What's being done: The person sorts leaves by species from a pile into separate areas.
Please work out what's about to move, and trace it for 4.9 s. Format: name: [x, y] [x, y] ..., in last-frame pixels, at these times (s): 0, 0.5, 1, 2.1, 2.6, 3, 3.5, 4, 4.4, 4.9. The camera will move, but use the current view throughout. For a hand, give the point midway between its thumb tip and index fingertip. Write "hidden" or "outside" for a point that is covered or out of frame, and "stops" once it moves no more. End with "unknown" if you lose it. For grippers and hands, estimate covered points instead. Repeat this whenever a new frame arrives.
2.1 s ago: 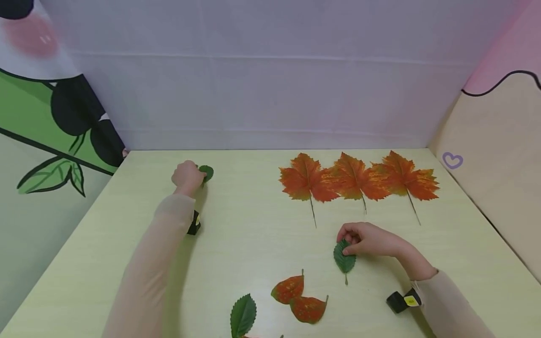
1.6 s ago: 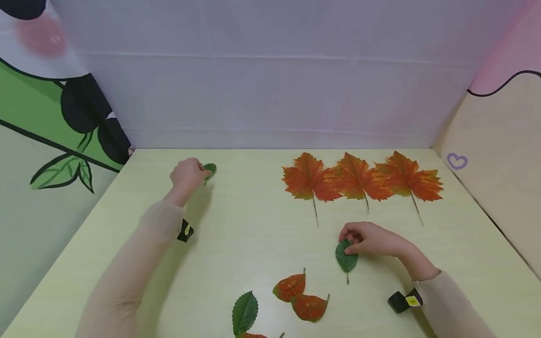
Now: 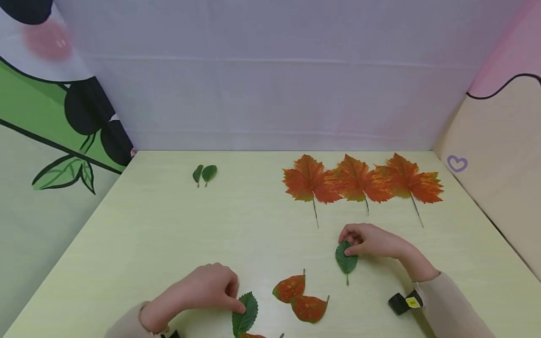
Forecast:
serrated green leaf: [245, 313] [243, 308] [240, 274] [236, 186] [231, 176] stops
left hand: [231, 305] [234, 297] [234, 265] [225, 184] [220, 172] [216, 169] [213, 168] [231, 180] [247, 213] [259, 290]

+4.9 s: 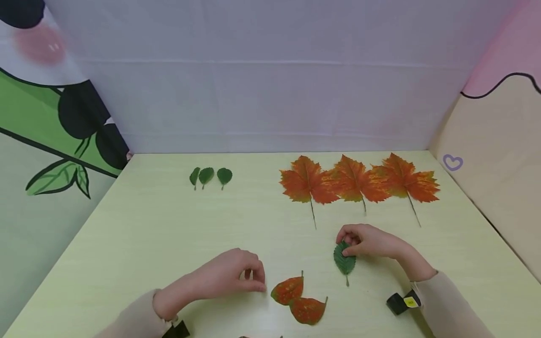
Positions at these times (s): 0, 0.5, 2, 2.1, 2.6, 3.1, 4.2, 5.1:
orange oval leaf: [244, 337] hidden [216, 242] [211, 231] [192, 208] [181, 192] [184, 198] [185, 199]
left hand: [257, 292] [251, 333] [209, 238] [204, 228] [182, 201] [172, 189] [171, 190] [248, 250]

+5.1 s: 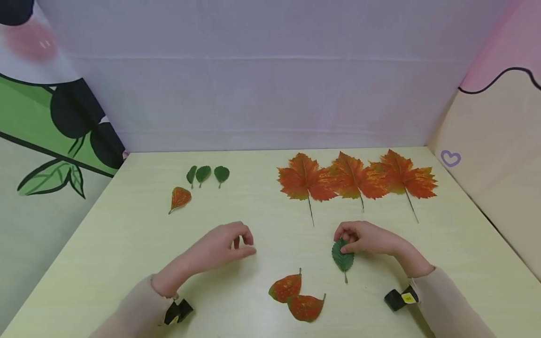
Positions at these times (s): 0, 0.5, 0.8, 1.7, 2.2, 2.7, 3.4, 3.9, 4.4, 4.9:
orange oval leaf: [286, 287] [287, 287] [288, 287] [254, 246] [222, 222] [202, 205] [197, 199] stops
left hand: [246, 249] [268, 289] [267, 287] [239, 244] [219, 218] [199, 195] [199, 187] [194, 184] [218, 195] [262, 238]

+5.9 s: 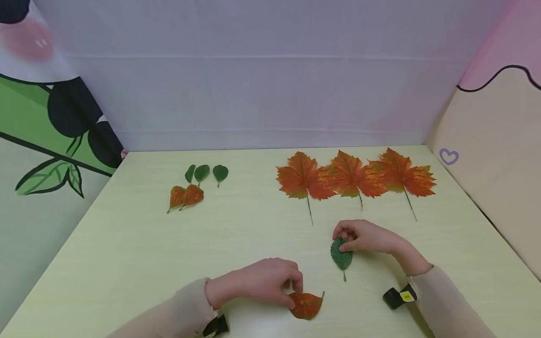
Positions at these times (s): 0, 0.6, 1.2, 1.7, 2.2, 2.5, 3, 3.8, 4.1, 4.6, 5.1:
serrated green leaf: [341, 253] [341, 253] [342, 254] [342, 253] [341, 254] [341, 254] [340, 254] [304, 222] [278, 201] [253, 180] [242, 174]
orange oval leaf: [305, 305] [294, 285] [271, 248] [245, 218] [222, 205] [210, 200] stops
left hand: [288, 299] [282, 283] [263, 244] [240, 216] [215, 195] [206, 191] [200, 190] [197, 189] stops

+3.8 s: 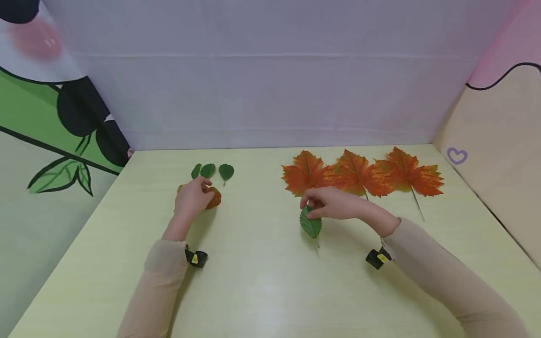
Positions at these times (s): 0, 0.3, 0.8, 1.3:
serrated green leaf: [310, 222] [285, 200] [259, 179] [248, 173]
right hand: [298, 213] [273, 190] [255, 169] [246, 167]

